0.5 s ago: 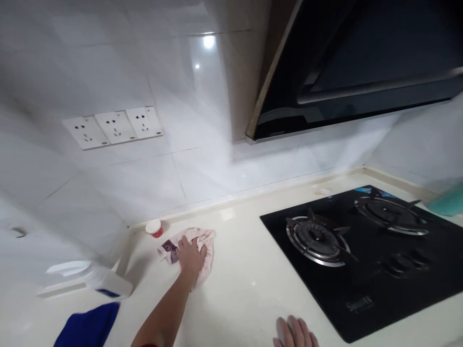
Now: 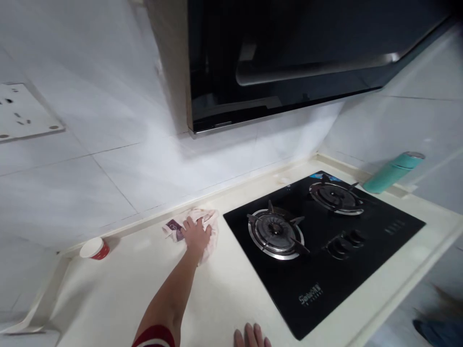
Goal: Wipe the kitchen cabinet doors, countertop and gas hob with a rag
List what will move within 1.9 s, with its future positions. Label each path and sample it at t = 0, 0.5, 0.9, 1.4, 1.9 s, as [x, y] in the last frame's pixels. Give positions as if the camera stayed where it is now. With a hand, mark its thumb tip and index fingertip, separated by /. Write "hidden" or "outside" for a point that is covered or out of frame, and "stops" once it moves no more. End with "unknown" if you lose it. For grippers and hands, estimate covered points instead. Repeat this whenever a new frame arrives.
pale pink rag with purple patch: [194, 231] [228, 259] outside outside outside
left hand: [207, 226]/[200, 219] [243, 266]/[238, 249] outside unknown

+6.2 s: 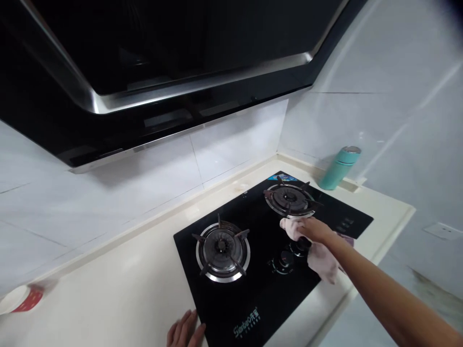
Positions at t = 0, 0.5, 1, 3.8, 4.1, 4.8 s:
pale pink rag with purple patch: hidden [258, 224] [244, 217] [303, 226] [294, 229] [309, 222]

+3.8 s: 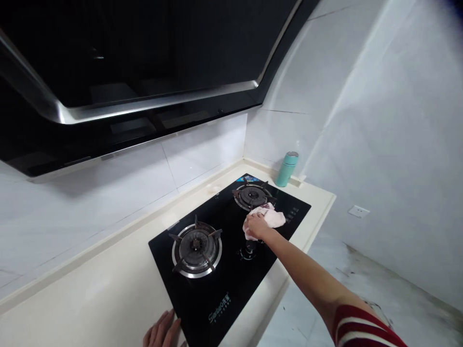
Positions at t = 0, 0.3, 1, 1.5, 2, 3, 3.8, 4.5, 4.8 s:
pale pink rag with purple patch: [264, 220] [257, 223] [269, 216] [282, 254] [241, 265] [232, 231] [239, 270] outside [299, 300]
right hand: [246, 231]/[246, 228] [258, 245]/[254, 244] [260, 222]/[262, 217] [260, 260]/[260, 255] [230, 272]/[229, 258] [224, 232]/[221, 230] [224, 269]/[228, 263] outside [306, 280]/[299, 276]

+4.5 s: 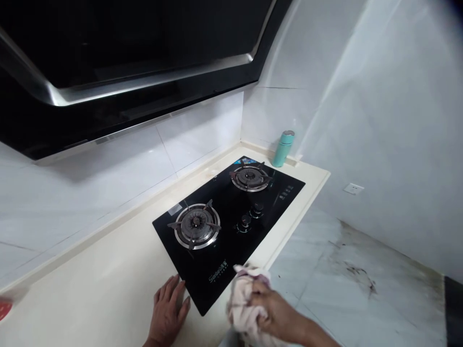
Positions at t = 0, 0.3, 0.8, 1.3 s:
pale pink rag with purple patch: [247, 304] [287, 261] [192, 337] [178, 310]
left hand: [184, 298]/[184, 283] [185, 299]/[185, 283] [178, 298]/[182, 286] [152, 324]/[147, 304]
right hand: [252, 322]/[248, 318] [292, 244]/[288, 242] outside/[193, 344] [198, 288]/[199, 269]

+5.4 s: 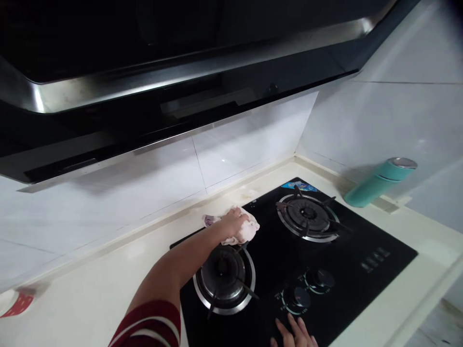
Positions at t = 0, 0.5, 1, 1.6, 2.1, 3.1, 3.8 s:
pale pink rag with purple patch: [236, 227] [213, 221] [191, 234] [175, 294] [186, 344] hidden outside
left hand: [241, 242]/[247, 221] [217, 223]/[216, 212] [196, 242]/[194, 226] [186, 304]/[183, 282] outside/[198, 330] unknown

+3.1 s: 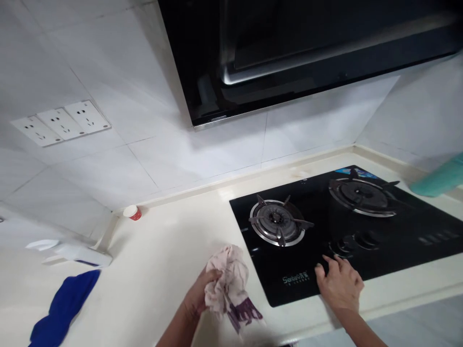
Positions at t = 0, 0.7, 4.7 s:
pale pink rag with purple patch: hidden [201, 260] outside

